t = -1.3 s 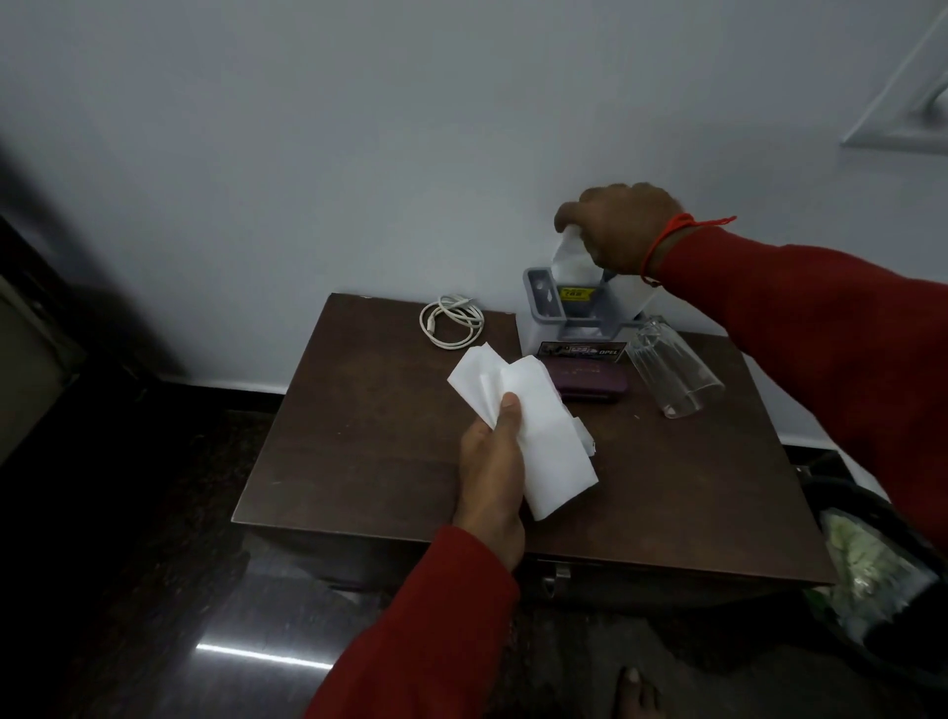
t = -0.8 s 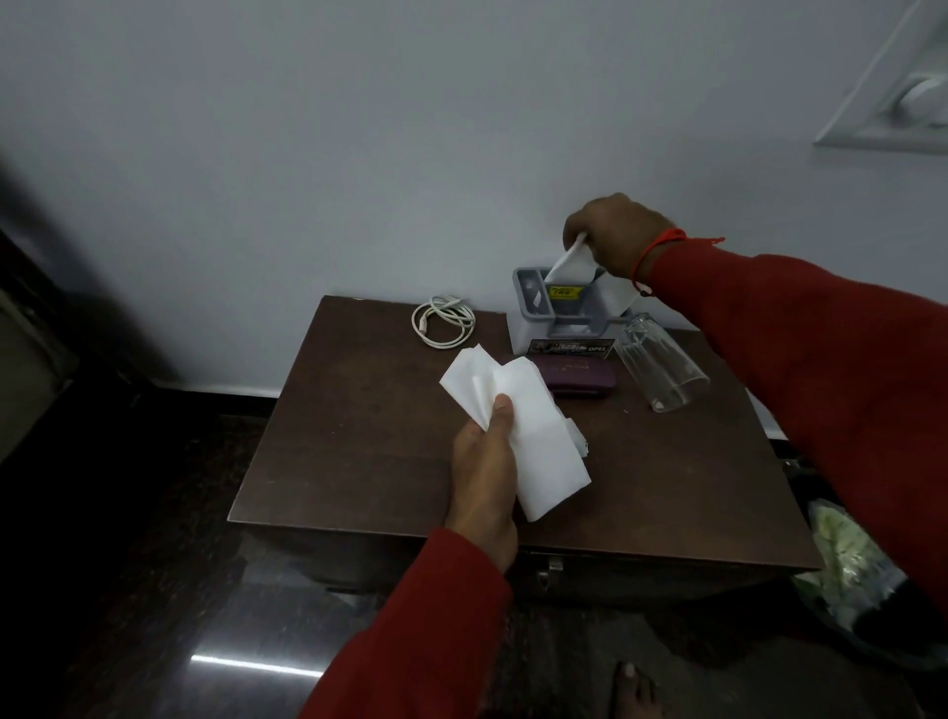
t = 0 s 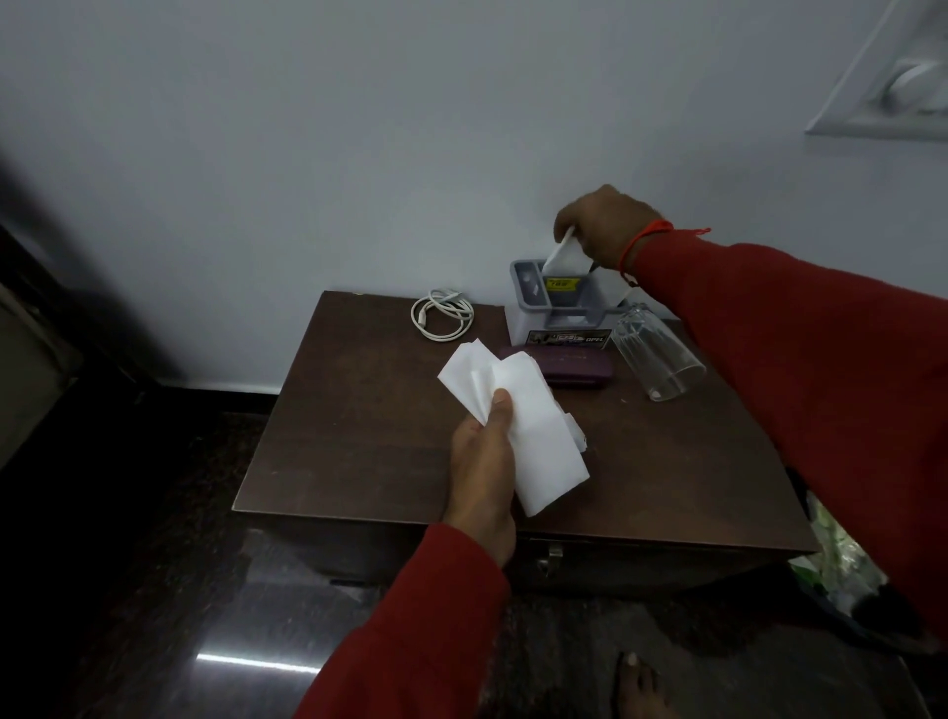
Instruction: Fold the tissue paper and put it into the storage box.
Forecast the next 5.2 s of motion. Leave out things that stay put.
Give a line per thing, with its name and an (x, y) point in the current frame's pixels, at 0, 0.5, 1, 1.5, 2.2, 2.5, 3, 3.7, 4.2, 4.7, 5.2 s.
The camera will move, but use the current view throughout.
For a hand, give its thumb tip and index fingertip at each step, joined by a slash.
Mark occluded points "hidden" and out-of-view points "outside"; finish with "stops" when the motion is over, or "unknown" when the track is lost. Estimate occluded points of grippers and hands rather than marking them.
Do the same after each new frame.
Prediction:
large white tissue paper: (517, 420) (512, 414) (528, 408) (548, 398) (556, 379) (572, 243) (557, 250) (541, 263) stops
left hand: (505, 389)/(519, 389) (498, 386)/(509, 386) (494, 377)/(519, 381) (544, 388)/(544, 377) (543, 404)/(537, 393) (516, 401)/(520, 395) (523, 398)/(532, 395) (524, 397)/(534, 393) (526, 399)/(534, 394) (525, 387)/(534, 382) (538, 394)/(559, 385)
right hand: (592, 237)/(562, 240) (574, 225)/(550, 210) (542, 367)/(539, 358) (543, 349)/(545, 338) (579, 359)/(564, 350) (605, 245)/(609, 243) (583, 239)/(586, 236) (558, 243)/(561, 233) (558, 237)/(556, 231) (630, 253)/(626, 255) (696, 327)/(698, 317)

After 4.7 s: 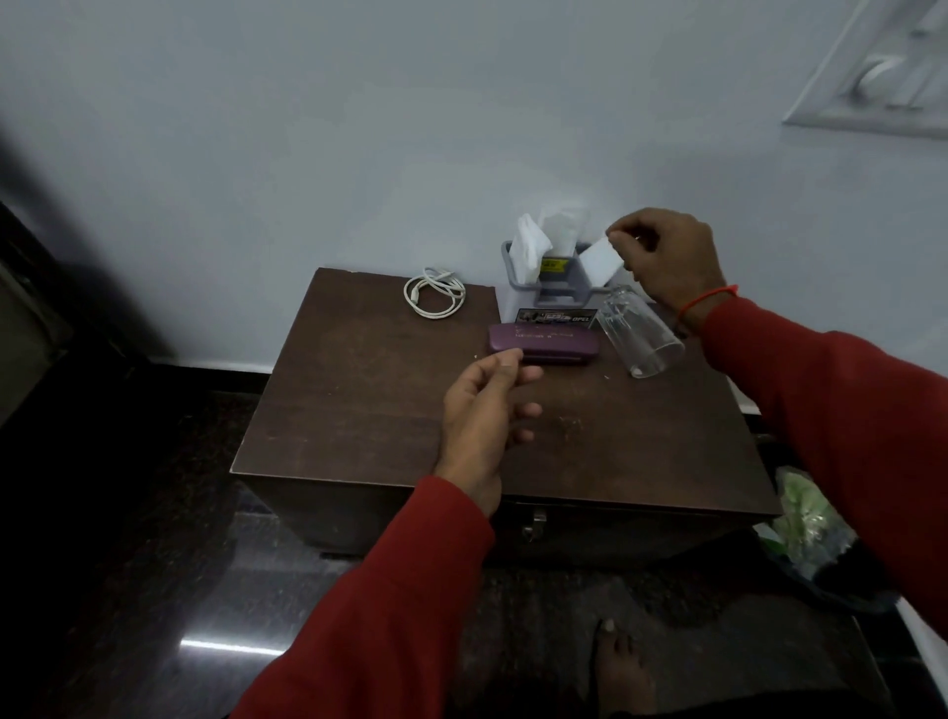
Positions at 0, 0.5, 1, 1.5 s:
clear drinking glass: (640, 334) (640, 334) (656, 326) (669, 315)
left hand: (515, 354)/(523, 352) (526, 362)/(547, 354) (547, 363)/(557, 359) (549, 360)/(558, 354)
right hand: (616, 232)/(612, 235) (676, 306)/(678, 297) (636, 335)/(690, 304) (641, 334)/(705, 299)

